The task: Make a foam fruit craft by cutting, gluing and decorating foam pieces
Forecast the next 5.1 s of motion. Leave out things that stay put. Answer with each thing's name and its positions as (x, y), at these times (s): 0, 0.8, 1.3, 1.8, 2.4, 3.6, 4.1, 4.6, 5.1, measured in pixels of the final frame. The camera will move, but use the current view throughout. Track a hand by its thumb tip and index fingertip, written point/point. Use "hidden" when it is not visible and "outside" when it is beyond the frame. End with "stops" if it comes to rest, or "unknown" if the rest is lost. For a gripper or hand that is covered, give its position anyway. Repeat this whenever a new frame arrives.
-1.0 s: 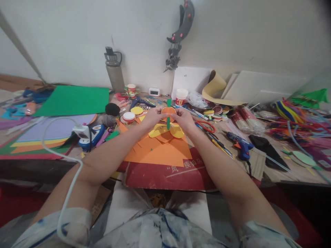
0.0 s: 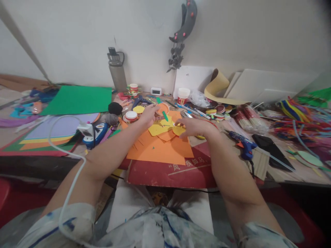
paper cup piece with orange foam disc and green strips: (162, 110) (167, 109) (164, 108) (160, 107) (165, 105) (171, 107) (171, 107) (169, 108) (168, 108)
paper cup piece with yellow foam disc: (178, 130) (181, 105) (180, 109) (180, 125) (178, 105) (177, 106) (176, 107) stops
left hand: (162, 107)/(158, 107) (166, 108)/(166, 106) (163, 106)/(162, 105) (158, 104)/(157, 104) (164, 103)/(164, 102) (171, 108)/(174, 100) (171, 107)/(172, 103) (168, 103)/(171, 105) (168, 105)/(172, 104)
right hand: (181, 137)/(174, 127) (185, 96)/(181, 104) (183, 101)/(180, 111) (183, 122)/(177, 114) (173, 112)/(178, 105) (169, 111)/(179, 107) (169, 111)/(179, 109) (170, 114)/(175, 101) (168, 116)/(176, 102)

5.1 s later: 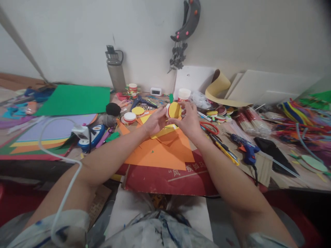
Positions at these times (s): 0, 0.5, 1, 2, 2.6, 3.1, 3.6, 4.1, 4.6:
paper cup piece with orange foam disc and green strips: (169, 110) (163, 108) (156, 105) (158, 106) (164, 105) stops
paper cup piece with yellow foam disc: (174, 110) (176, 105) (169, 130) stops
blue hot glue gun: (247, 148) (247, 148) (247, 148) (245, 145) (220, 102) (182, 102) (184, 104) stops
left hand: (169, 107)/(172, 106) (159, 102)/(166, 103) (149, 98)/(158, 101) (153, 102)/(158, 99) (158, 99)/(164, 100) (154, 97)/(163, 101) (157, 99)/(164, 102) stops
right hand: (168, 118)/(177, 104) (169, 114)/(179, 101) (167, 140)/(169, 127) (243, 152)/(248, 155) (205, 117)/(208, 112) (180, 114)/(181, 108) (181, 116)/(180, 109) stops

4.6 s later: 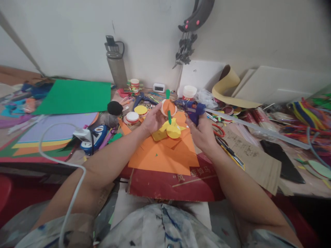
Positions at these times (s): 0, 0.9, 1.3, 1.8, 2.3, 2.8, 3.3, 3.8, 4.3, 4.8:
left hand: (162, 100)/(169, 102) (159, 97)/(165, 95) (164, 100)/(169, 103) (162, 98)/(166, 99) (164, 100)/(167, 101) (163, 98)/(166, 99) (164, 99)/(166, 99) (163, 98)/(165, 97) (164, 98)/(166, 97) (164, 100)/(170, 102)

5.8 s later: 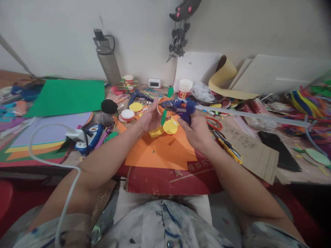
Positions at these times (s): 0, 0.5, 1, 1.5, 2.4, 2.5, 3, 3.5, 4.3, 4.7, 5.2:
paper cup piece with orange foam disc and green strips: (164, 107) (163, 105) (166, 107) (163, 104) (164, 106) (163, 104) (163, 104) (164, 106) (161, 100) (162, 99) (163, 97)
blue hot glue gun: (183, 107) (186, 106) (188, 105) (184, 108) (188, 105) (184, 107) (184, 109) (186, 107) (197, 108) (190, 110) (240, 120)
left hand: (156, 97)/(171, 99) (154, 95)/(169, 97) (155, 95)/(171, 99) (155, 94)/(170, 97) (155, 95)/(167, 96) (155, 95)/(167, 96) (156, 95)/(168, 97) (156, 94)/(168, 98) (152, 91)/(163, 92) (155, 91)/(161, 93) (154, 90)/(160, 93)
right hand: (178, 117)/(178, 111) (179, 115)/(180, 109) (181, 113)/(181, 106) (179, 118)/(178, 110) (180, 115)/(180, 108) (180, 116)/(179, 109) (179, 117)/(179, 110) (180, 116)/(179, 107) (185, 112)/(185, 102) (186, 119)/(187, 110) (228, 124)/(229, 124)

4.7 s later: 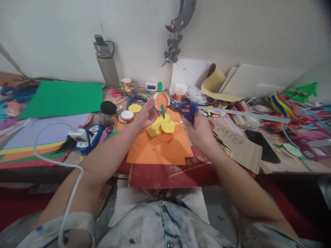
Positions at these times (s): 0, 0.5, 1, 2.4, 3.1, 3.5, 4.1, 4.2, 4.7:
paper cup piece with orange foam disc and green strips: (161, 101) (162, 99) (158, 95) (170, 109) (170, 109) (171, 110) (168, 108) (170, 110) (173, 109)
paper cup piece with yellow foam disc: (168, 127) (168, 127) (168, 127) (178, 109) (177, 110) (177, 111) (174, 110) stops
blue hot glue gun: (188, 109) (228, 118) (237, 135) (240, 140) stops
left hand: (155, 94)/(160, 95) (154, 92)/(159, 95) (151, 90)/(156, 89) (169, 112)/(170, 101) (171, 116)/(174, 102) (172, 118)/(174, 103) (168, 111)/(172, 104) (169, 111)/(173, 107) (176, 117)/(172, 109)
right hand: (183, 118)/(184, 111) (220, 123)/(221, 123) (236, 131)/(239, 135) (174, 114)/(177, 101) (172, 117)/(176, 101) (171, 118)/(174, 101) (178, 111)/(177, 103) (177, 111)/(174, 107) (174, 112)/(178, 112)

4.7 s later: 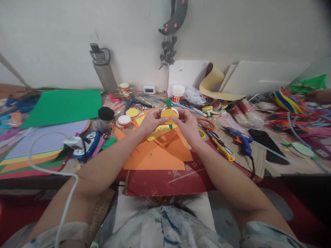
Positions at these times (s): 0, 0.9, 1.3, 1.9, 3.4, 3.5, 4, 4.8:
paper cup piece with orange foam disc and green strips: (169, 112) (173, 119) (173, 119) (169, 121) (152, 113) (154, 114) (160, 122) (163, 119)
paper cup piece with yellow foam disc: (169, 115) (173, 115) (173, 115) (169, 118) (150, 110) (152, 111) (160, 120) (163, 116)
left hand: (171, 120)/(169, 112) (159, 106)/(155, 111) unknown

